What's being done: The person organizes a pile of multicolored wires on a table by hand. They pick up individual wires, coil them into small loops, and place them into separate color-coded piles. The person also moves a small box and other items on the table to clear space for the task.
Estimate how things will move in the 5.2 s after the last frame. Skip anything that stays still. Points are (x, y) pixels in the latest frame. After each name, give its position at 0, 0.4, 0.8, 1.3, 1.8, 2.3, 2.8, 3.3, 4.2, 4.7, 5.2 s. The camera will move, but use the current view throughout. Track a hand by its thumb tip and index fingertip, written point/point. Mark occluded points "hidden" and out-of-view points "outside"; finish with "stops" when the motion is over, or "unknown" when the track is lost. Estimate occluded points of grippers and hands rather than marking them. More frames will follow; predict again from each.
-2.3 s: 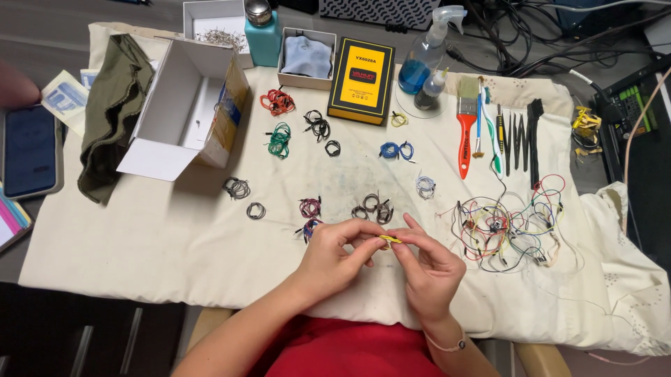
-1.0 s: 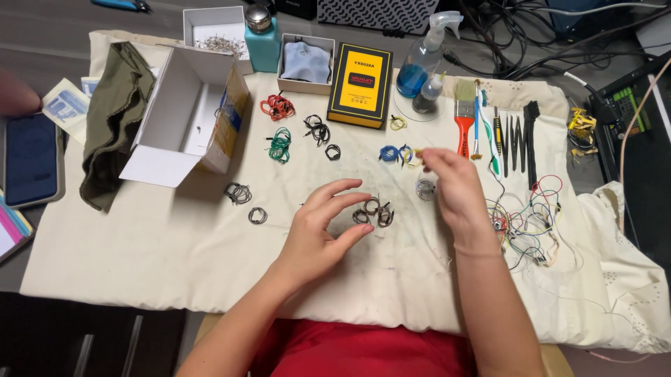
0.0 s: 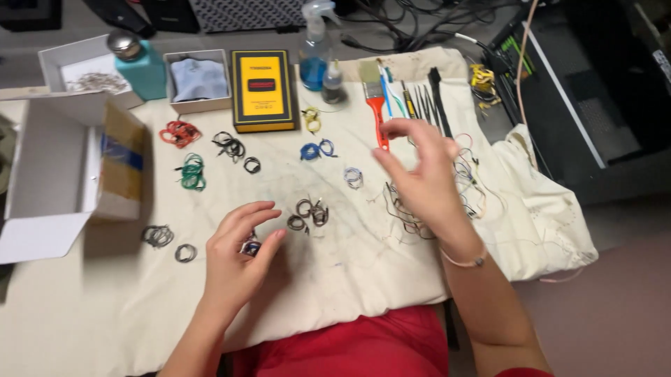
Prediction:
tangle of multicolored wires: (430, 199) (429, 198) (449, 189) (449, 178) (461, 204) (479, 172) (478, 183) (461, 194) hidden hidden (606, 128)
single red wire: hidden hidden hidden hidden hidden hidden hidden hidden hidden (426, 165) (394, 138)
left hand: (283, 230)/(279, 212) (382, 241)/(382, 222) (439, 178)/(440, 173) (417, 146)/(423, 154) (510, 161)/(510, 172) (450, 118)/(444, 133) (435, 177)/(437, 177) (488, 207)/(474, 188) (493, 157)/(472, 115) (452, 177)/(450, 195) (425, 130)/(435, 160)
right hand: (378, 151)/(386, 127) (471, 177)/(469, 172) (502, 158)/(501, 153) (525, 164)/(536, 154) (472, 174)/(473, 170) (520, 196)/(514, 199) (579, 177)/(558, 186) (483, 162)/(465, 158) unknown

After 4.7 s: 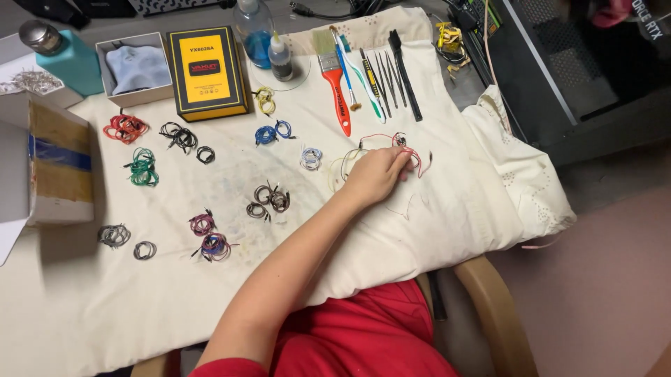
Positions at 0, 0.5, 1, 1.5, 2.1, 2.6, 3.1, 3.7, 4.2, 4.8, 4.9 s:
tangle of multicolored wires: hidden (569, 83) (439, 144) (442, 152) stops
single red wire: (382, 140) (332, 115) (332, 134) (354, 219) (241, 234) (282, 262) (286, 245) (298, 278) (259, 242) (303, 287) (302, 293)
left hand: (409, 151)/(410, 170) (363, 104)/(378, 135) (363, 129)/(368, 160) (259, 188)/(277, 188) (176, 210)/(191, 191) (235, 235)/(250, 246) (269, 284)/(292, 285) (278, 278)/(292, 295) (253, 258)/(265, 242) (290, 305)/(299, 319) (293, 307)/(307, 316)

